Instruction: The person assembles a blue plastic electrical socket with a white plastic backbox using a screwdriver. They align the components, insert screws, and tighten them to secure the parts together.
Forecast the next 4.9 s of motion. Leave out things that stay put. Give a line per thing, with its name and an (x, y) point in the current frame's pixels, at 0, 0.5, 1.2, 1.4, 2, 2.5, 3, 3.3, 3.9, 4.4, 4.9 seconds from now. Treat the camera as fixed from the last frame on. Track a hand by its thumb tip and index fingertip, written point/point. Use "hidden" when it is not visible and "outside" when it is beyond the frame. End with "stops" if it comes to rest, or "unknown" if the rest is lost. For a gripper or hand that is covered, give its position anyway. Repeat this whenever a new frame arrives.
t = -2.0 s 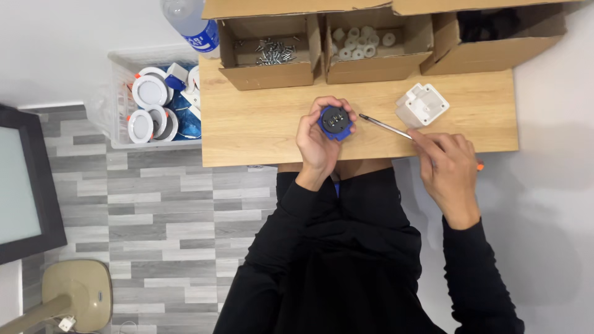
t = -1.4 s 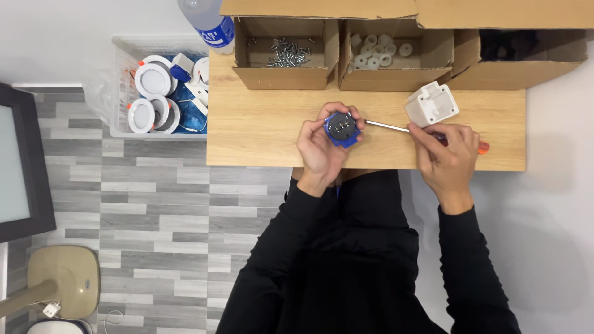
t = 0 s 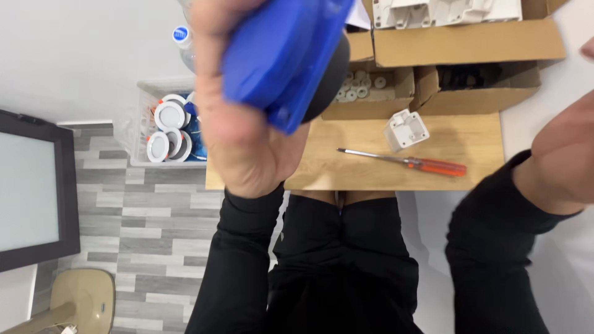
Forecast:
blue socket with hinged lid and black back: (288, 58) outside outside outside outside outside outside outside outside (381, 4) outside
left hand: (245, 119)/outside outside outside outside outside outside outside outside (382, 13)/outside (410, 34)/outside (391, 33)/outside

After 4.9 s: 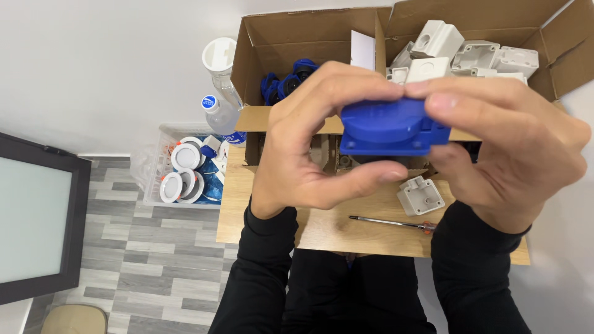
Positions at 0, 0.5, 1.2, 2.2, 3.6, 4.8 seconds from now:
blue socket with hinged lid and black back: (394, 126) (398, 127) (396, 122) (384, 106) (313, 55) hidden
left hand: (406, 171)/(396, 91) (411, 158)/(395, 95) (395, 162)/(385, 72) (374, 124)/(387, 69) (314, 71)/(312, 45) (402, 195)/(428, 179)
right hand: (436, 142)/(438, 105) (438, 136)/(450, 101) (432, 140)/(454, 111) (419, 112)/(427, 130) (416, 123)/(420, 108) (463, 113)/(452, 97)

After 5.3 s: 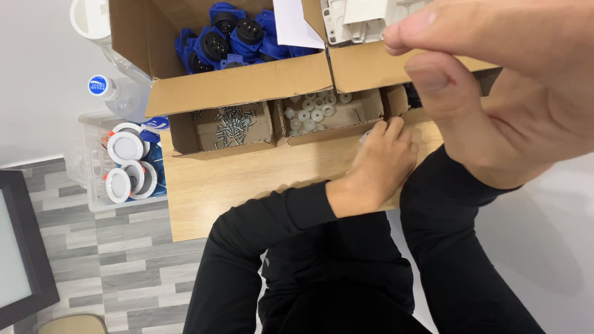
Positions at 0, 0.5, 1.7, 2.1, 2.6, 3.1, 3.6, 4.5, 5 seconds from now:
white plastic backbox: (366, 138) (383, 128) hidden hidden hidden hidden hidden (330, 65) outside
left hand: (400, 157)/(398, 157) (352, 155)/(385, 107) (351, 165)/(298, 23) (345, 168)/outside (350, 145)/(214, 1) (351, 140)/(258, 54) (363, 156)/outside (338, 141)/outside (369, 83)/outside

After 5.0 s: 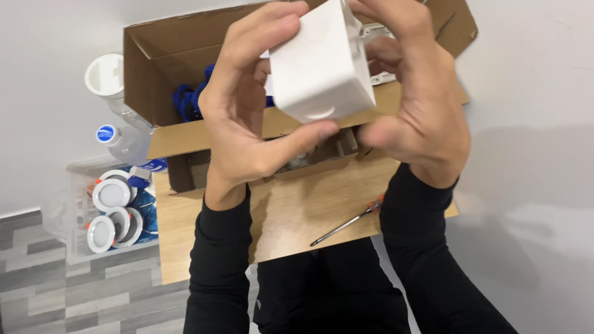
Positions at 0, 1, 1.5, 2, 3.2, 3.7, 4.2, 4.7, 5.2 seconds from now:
white plastic backbox: (321, 63) (432, 39) (419, 62) (419, 62) (419, 62) (419, 62) (419, 62) hidden hidden
orange-handled screwdriver: (366, 212) (366, 212) (366, 212) (366, 212) (350, 209) (344, 193) (347, 188) stops
assembled blue socket on white backbox: hidden hidden hidden hidden hidden (98, 241) (255, 250) (319, 242) (318, 238)
left hand: (335, 126)/(292, 27) (294, 69)/(288, 50) (45, 181)/(36, 138) (105, 178)/(94, 183) (162, 174)/(159, 169) (107, 237)/(77, 237) (265, 265)/(249, 245) (324, 253)/(319, 232) (320, 243)/(311, 232)
right hand: (373, 140)/outside (413, 49)/(446, 12) unknown

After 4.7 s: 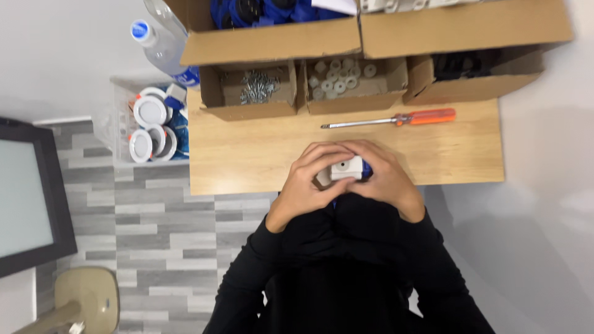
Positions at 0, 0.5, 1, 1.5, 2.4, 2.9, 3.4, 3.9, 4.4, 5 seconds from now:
small translucent white cable gland nut: (323, 176) (320, 168) (322, 172) (322, 174) hidden hidden hidden hidden hidden (327, 114)
left hand: (354, 178)/(353, 156) (352, 168)/(344, 156) (347, 166)/(350, 152) (345, 170)/(351, 156) (339, 168)/(356, 168) (347, 166)/(353, 163) (339, 168)/(354, 168) (338, 162)/(353, 164) (348, 171)/(352, 158) (338, 121)/(327, 120)

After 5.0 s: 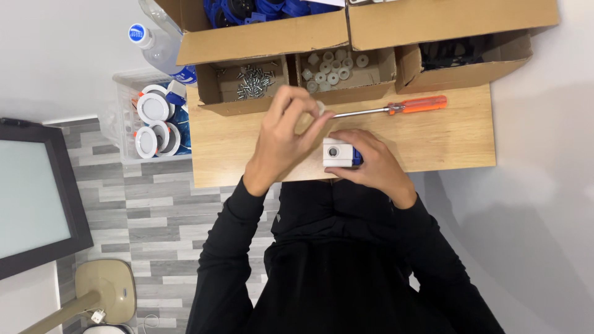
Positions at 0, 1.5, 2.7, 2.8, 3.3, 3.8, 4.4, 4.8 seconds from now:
orange-handled screwdriver: (385, 109) (403, 124) (416, 164) stops
assembled blue socket on white backbox: (342, 154) (322, 140) stops
left hand: (330, 115)/(319, 114) (338, 151)/(333, 131) (336, 151)/(333, 130) (336, 151)/(333, 130) (338, 152)/(334, 131) stops
right hand: (328, 170)/(330, 137) (419, 132)/(433, 122) (453, 155)/(445, 166) (454, 154)/(445, 176) (444, 165)/(442, 158) (438, 177)/(444, 159) (443, 167)/(445, 162) (452, 154)/(441, 160)

